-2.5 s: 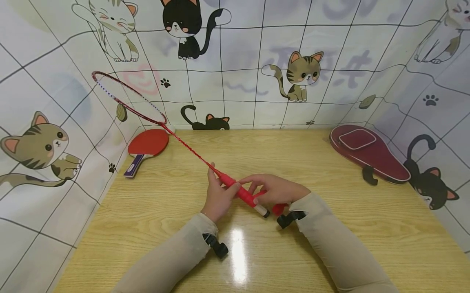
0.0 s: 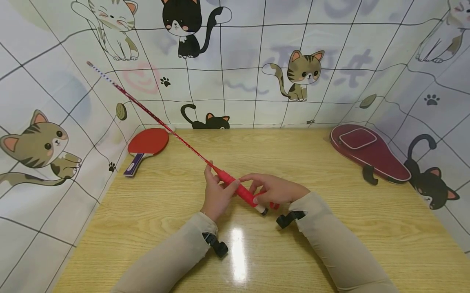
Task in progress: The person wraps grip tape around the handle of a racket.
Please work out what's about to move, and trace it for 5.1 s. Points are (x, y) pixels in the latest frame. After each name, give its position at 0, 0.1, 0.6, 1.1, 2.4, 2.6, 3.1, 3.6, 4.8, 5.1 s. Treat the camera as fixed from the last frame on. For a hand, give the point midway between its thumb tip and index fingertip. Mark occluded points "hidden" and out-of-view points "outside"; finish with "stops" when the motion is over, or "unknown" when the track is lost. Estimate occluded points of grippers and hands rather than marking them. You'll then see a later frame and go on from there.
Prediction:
right hand: (248, 192) (248, 192) (249, 192) (249, 194) (252, 196) (253, 196) (253, 198) stops

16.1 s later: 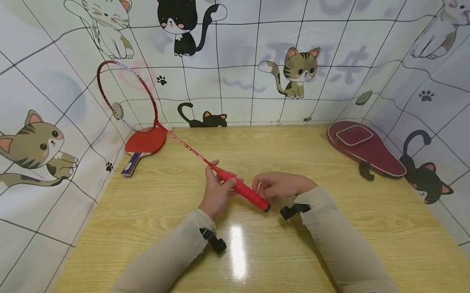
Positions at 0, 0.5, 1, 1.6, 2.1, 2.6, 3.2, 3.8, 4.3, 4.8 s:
red badminton racket: (178, 140) (180, 142) (186, 143) (200, 141) (207, 145) (226, 150) (231, 159) (235, 165) (235, 169) (234, 172)
red grip tape: (243, 189) (247, 186) (257, 181) (273, 175) (287, 173) (306, 167) (306, 166) (308, 167) (307, 168) (304, 170)
left hand: (229, 169) (234, 169) (244, 164) (227, 150) (172, 140) (130, 144) (139, 160) (147, 168) (148, 178) (149, 182)
right hand: (261, 195) (261, 195) (270, 188) (288, 179) (304, 175) (324, 169) (330, 167) (333, 167) (331, 168) (329, 169)

